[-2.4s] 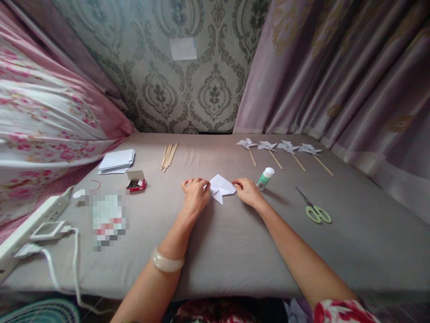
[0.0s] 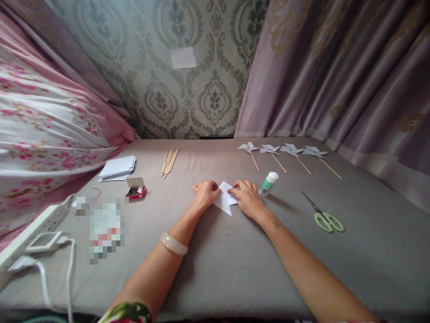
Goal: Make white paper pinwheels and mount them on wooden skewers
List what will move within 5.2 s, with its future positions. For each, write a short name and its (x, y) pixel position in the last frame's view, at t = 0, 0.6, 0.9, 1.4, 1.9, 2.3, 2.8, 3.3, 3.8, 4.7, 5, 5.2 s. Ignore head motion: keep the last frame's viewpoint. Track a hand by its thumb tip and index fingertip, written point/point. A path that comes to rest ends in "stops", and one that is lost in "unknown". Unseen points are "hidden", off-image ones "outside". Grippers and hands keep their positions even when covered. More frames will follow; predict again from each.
left hand: (220, 190)/(218, 190) (219, 189)/(221, 187) (220, 188)/(222, 188) (220, 191)/(222, 193) (221, 191)/(222, 193) (222, 192)/(222, 194) (221, 192)/(222, 193) (222, 192)/(222, 194) (222, 192)/(223, 194) (220, 196)/(228, 198) stops

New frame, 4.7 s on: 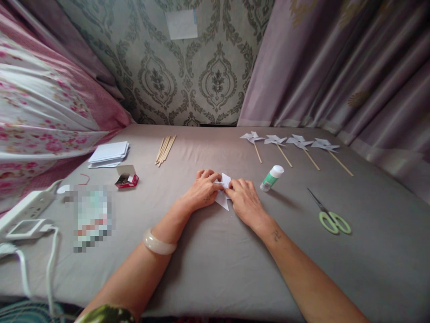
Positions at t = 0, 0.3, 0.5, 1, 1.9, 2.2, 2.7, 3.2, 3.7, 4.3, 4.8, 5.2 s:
left hand: (216, 189)/(225, 191) (215, 187)/(224, 190) (213, 186)/(224, 188) (206, 178)/(214, 178) (210, 186)/(215, 179) (215, 187)/(217, 183) (216, 188)/(216, 183) (215, 191)/(213, 185) (216, 194)/(216, 185) stops
right hand: (231, 193)/(224, 194) (234, 193)/(223, 193) (240, 191)/(227, 188) (238, 192)/(226, 188) (233, 202)/(232, 204) (242, 195)/(237, 198) (243, 192)/(238, 195) (226, 203)/(226, 198) (226, 202)/(227, 203) (227, 198)/(226, 199) (228, 196)/(229, 199) (268, 186)/(285, 173)

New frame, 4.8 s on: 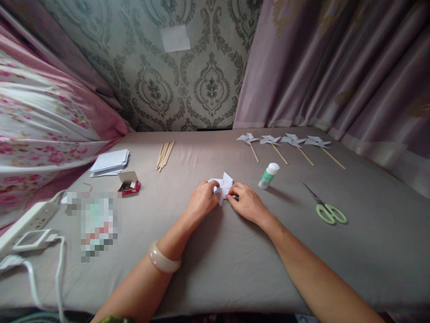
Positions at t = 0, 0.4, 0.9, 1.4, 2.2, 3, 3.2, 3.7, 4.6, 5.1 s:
green and white glue stick: (269, 176) (269, 176) (232, 180) (222, 183) (221, 182) (235, 186) (250, 178) (271, 172) (264, 177) (264, 177)
right hand: (229, 196)/(229, 198) (266, 183)/(281, 170) (243, 180)/(234, 175) (228, 179)/(226, 183) (225, 178)/(224, 181) (238, 186)/(240, 184) (256, 178)/(251, 180) (262, 178)/(266, 177) (255, 194)/(260, 190) (225, 206)/(226, 202)

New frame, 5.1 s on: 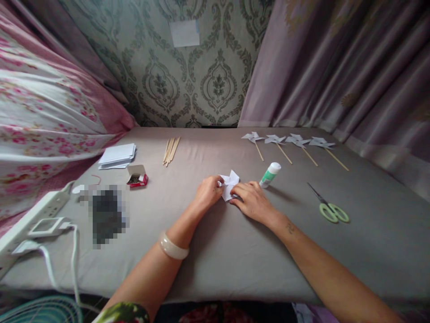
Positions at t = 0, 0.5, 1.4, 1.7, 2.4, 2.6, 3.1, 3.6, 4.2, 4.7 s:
left hand: (221, 188)/(224, 184) (222, 188)/(225, 185) (223, 187)/(227, 187) (224, 188)/(227, 187) (223, 188)/(228, 188) (223, 188)/(228, 187) (223, 187)/(228, 187) (223, 187)/(227, 187) (223, 177)/(222, 180) (213, 171)/(214, 179)
right hand: (230, 201)/(232, 198) (232, 193)/(232, 196) (233, 186)/(233, 188) (233, 186)/(232, 189) stops

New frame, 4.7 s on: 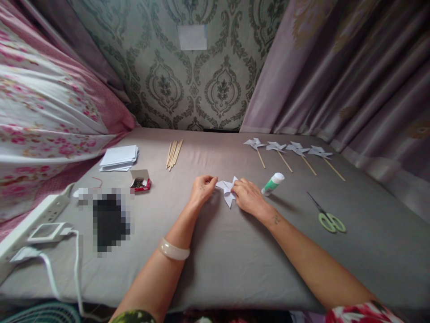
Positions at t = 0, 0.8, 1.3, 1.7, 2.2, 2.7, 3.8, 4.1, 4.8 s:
left hand: (218, 178)/(217, 185) (215, 177)/(215, 183) (215, 179)/(214, 184) (210, 191)/(208, 193) (146, 203)/(143, 204) (137, 184)/(140, 183) (141, 182)/(141, 182) (139, 179)/(136, 181) (177, 188)/(174, 190)
right hand: (237, 193)/(232, 196) (239, 194)/(230, 194) (246, 191)/(235, 187) (237, 197)/(240, 201) (221, 218)/(226, 223) (212, 232)/(220, 236) (211, 232)/(218, 232) stops

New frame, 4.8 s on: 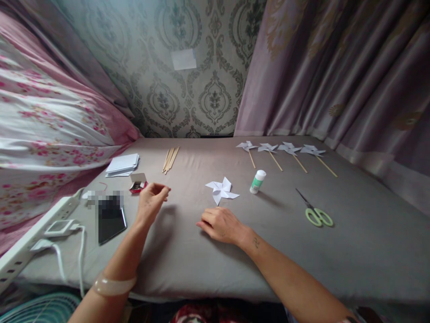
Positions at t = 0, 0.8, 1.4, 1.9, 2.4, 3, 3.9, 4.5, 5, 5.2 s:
small metal thumbtack: (169, 189) (209, 197) (213, 196) (237, 178) (235, 176) (236, 175) (221, 188) stops
left hand: (169, 187)/(167, 189) (208, 199)/(206, 201) (212, 197)/(211, 201) (219, 181)/(220, 180) (220, 192)/(219, 189) (216, 184)/(210, 184) (218, 189)/(217, 185) (219, 189)/(220, 188) stops
right hand: (199, 224)/(206, 226) (211, 199)/(207, 199) (217, 195)/(215, 198) (238, 175)/(239, 177) (235, 177)/(235, 178) (236, 176)/(236, 177) (223, 189)/(221, 191) stops

